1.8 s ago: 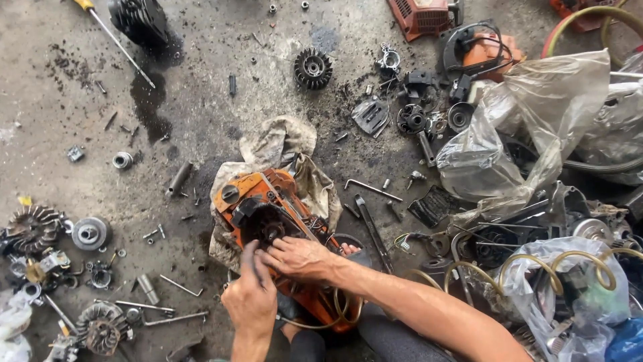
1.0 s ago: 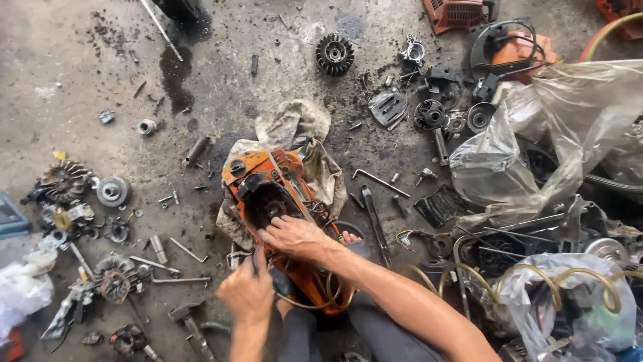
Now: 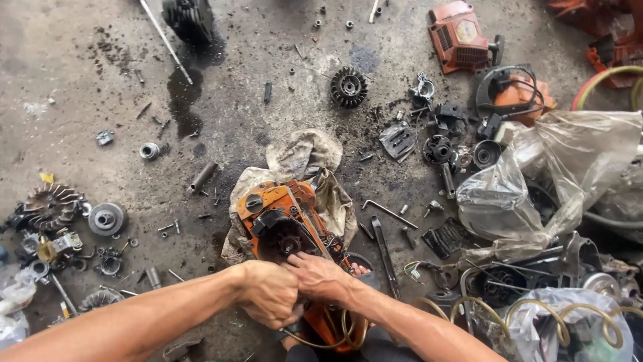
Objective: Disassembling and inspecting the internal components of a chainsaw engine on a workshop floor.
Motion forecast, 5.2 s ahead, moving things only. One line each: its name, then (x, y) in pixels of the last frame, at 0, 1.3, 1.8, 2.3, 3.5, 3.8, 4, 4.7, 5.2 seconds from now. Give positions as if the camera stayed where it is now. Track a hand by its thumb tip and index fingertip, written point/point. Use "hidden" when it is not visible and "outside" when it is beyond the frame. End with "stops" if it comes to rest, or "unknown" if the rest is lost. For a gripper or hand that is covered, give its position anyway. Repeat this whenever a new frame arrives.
orange chainsaw body: (296, 259) (305, 262) (304, 261) (294, 268) (279, 255) (281, 257) (283, 256) (283, 254) (280, 260)
small L-shaped hex key: hidden hidden (274, 294) (276, 298) (298, 263) (294, 254) (291, 267) (288, 264) (292, 249)
left hand: (290, 321)/(262, 310) (286, 287)/(260, 291) (288, 293)/(266, 307) (276, 323)/(287, 285) (283, 266)/(285, 264) (285, 266)/(284, 261) (284, 265)/(284, 265) (282, 259)/(286, 262) (282, 267)/(283, 265)
right hand: (295, 285)/(284, 273) (295, 277)/(278, 260) (298, 267)/(282, 261) (298, 276)/(276, 269) (311, 287)/(319, 283) (312, 250)/(306, 248) (283, 287)/(288, 255) (284, 264)/(294, 285) (315, 259)/(301, 243)

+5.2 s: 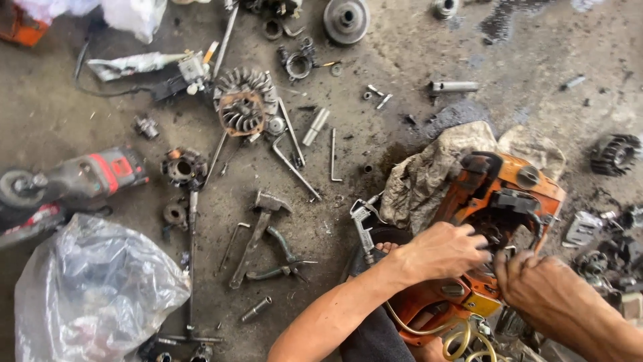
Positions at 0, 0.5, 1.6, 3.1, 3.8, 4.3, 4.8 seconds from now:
orange chainsaw body: (480, 249) (484, 249) (484, 248) (496, 234) (494, 230) stops
small L-shaped hex key: (497, 251) (500, 255) (503, 261) (503, 260) (503, 257) (505, 263) (512, 257)
left hand: (476, 257)/(475, 255) (488, 260)/(474, 261) (482, 256)/(466, 258) (478, 255)/(488, 249) (482, 250)/(477, 251) (487, 270)/(503, 263) (486, 265)/(493, 260)
right hand: (512, 282)/(498, 251) (503, 259)/(472, 257) (514, 286)/(512, 252) unknown

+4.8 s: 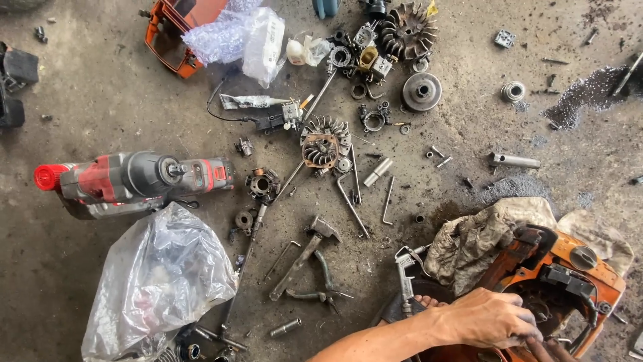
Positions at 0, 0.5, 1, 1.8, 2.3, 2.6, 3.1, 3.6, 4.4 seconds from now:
orange chainsaw body: (537, 302) (530, 314) (538, 323) (531, 319) (522, 310) (511, 307) (540, 321) (536, 327) (540, 322)
small L-shaped hex key: (558, 337) (566, 331) (575, 323) (565, 348) (561, 352) (558, 355) (554, 359) (553, 350) (527, 337)
left hand: (527, 341)/(537, 338) (525, 338)/(534, 332) (514, 334)/(534, 338) outside/(586, 334) outside outside/(543, 351) outside/(567, 354) (558, 344)/(575, 340) (537, 342)/(555, 344)
right hand: outside/(525, 334) outside/(524, 336) (554, 361)/(588, 326) (500, 322)/(512, 313) (486, 327)/(504, 308) (486, 330)/(492, 320) (511, 334)/(522, 313) (524, 343)/(520, 325) (528, 323)/(529, 313)

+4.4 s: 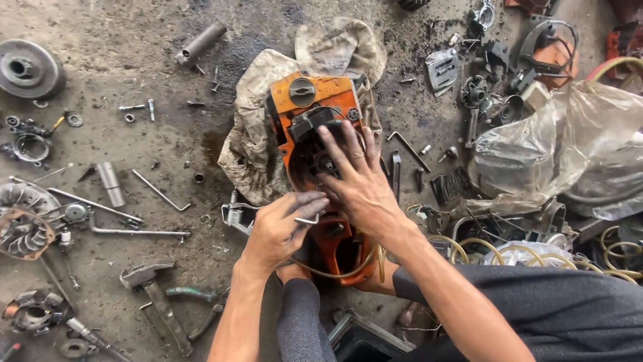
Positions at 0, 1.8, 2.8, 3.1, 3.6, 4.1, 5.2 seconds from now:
orange chainsaw body: (327, 179) (330, 174) (330, 174) (331, 174) (323, 174) (314, 178) (319, 180)
small L-shaped hex key: (308, 219) (202, 244) (251, 156) (272, 119) (267, 119) (261, 118) (260, 122)
small steel hammer: (159, 302) (159, 302) (159, 302) (159, 302) (159, 302) (149, 300) (212, 227)
left hand: (319, 212)/(329, 201) (205, 257)/(202, 250) (277, 132)/(292, 116) (267, 135)/(255, 125) (274, 113)/(270, 104) (142, 287)/(117, 286) (248, 249)/(244, 237)
right hand: (324, 187)/(318, 179) (104, 338)/(102, 334) (398, 154)/(388, 124) (293, 126)/(285, 104) (278, 137)/(263, 112) (280, 127)/(241, 109) (275, 128)/(247, 112)

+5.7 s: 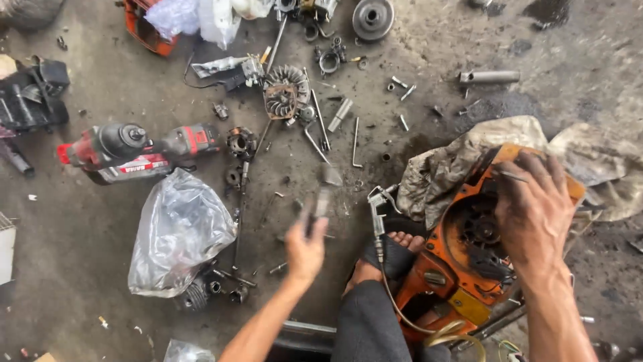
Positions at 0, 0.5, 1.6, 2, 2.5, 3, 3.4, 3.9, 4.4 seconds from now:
orange chainsaw body: (480, 246) (488, 248) (501, 251) (495, 252) (503, 251) (492, 252) (487, 262) (481, 258) (481, 262)
small L-shaped hex key: (512, 177) (517, 183) (534, 193) (526, 191) (535, 189) (528, 168) (532, 176) (537, 186) hidden
small steel hammer: (321, 199) (287, 222) stops
green-handled pliers: (311, 231) (311, 231) (510, 162) (493, 162) (495, 173) (491, 185) (466, 216) (594, 161) (619, 172)
left hand: (323, 219)/(311, 200) (298, 247)/(322, 213) (479, 202)/(490, 188) (464, 175)/(470, 164) (473, 187)/(464, 172) (472, 195)/(462, 187) (467, 234)/(442, 226) (517, 130)/outside (598, 165)/(580, 144)
right hand: (503, 176)/(495, 165) (513, 178)/(510, 174) (533, 189)/(527, 179) (527, 192)/(526, 179) (535, 187)/(532, 176) (520, 178)/(520, 176) (518, 188)/(516, 167) (518, 202)/(514, 167) (504, 200)/(517, 169)

